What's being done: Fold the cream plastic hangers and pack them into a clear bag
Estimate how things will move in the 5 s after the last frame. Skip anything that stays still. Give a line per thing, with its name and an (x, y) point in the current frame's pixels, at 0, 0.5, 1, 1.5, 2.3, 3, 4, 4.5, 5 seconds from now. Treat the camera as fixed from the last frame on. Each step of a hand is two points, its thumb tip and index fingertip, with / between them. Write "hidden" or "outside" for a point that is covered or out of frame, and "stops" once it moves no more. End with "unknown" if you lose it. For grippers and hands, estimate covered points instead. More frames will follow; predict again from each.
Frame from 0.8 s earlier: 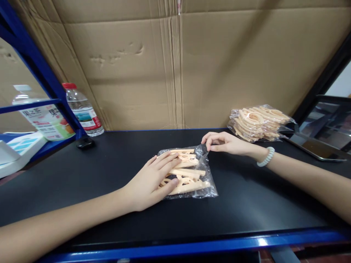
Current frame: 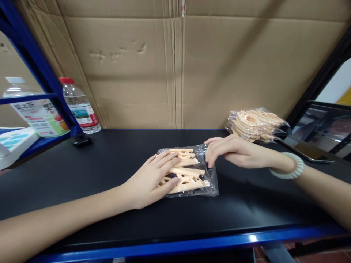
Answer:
clear plastic bag: (188, 171) (194, 170) (193, 170) (191, 170) (193, 170) (194, 167) (193, 172) (196, 175) (198, 179)
folded cream plastic hanger: (181, 158) (181, 158) (181, 158) (183, 159) (184, 157) (227, 122) (200, 142) stops
right hand: (224, 157)/(213, 171) (222, 164)/(205, 176) (209, 168)/(188, 159) (188, 167)/(174, 160) (190, 165)/(171, 154) (244, 128)/(226, 120) (222, 152)/(211, 166) (214, 177)/(207, 185) (206, 187)/(205, 187)

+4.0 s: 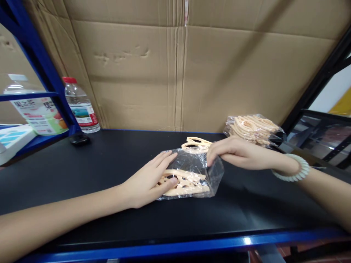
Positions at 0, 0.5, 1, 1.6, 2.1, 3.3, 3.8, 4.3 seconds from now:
clear plastic bag: (191, 174) (193, 178) (195, 181) (196, 181) (196, 181) (196, 178) stops
left hand: (177, 179)/(177, 156) (178, 182)/(178, 155) (180, 202)/(183, 161) (180, 197)/(182, 160) (180, 194)/(181, 160) (179, 190)/(180, 160) (178, 189)/(180, 161) (179, 193)/(182, 162)
right hand: (219, 155)/(209, 168) (211, 179)/(204, 187) (203, 189)/(202, 190) (210, 206)/(205, 188) (212, 195)/(206, 187) unknown

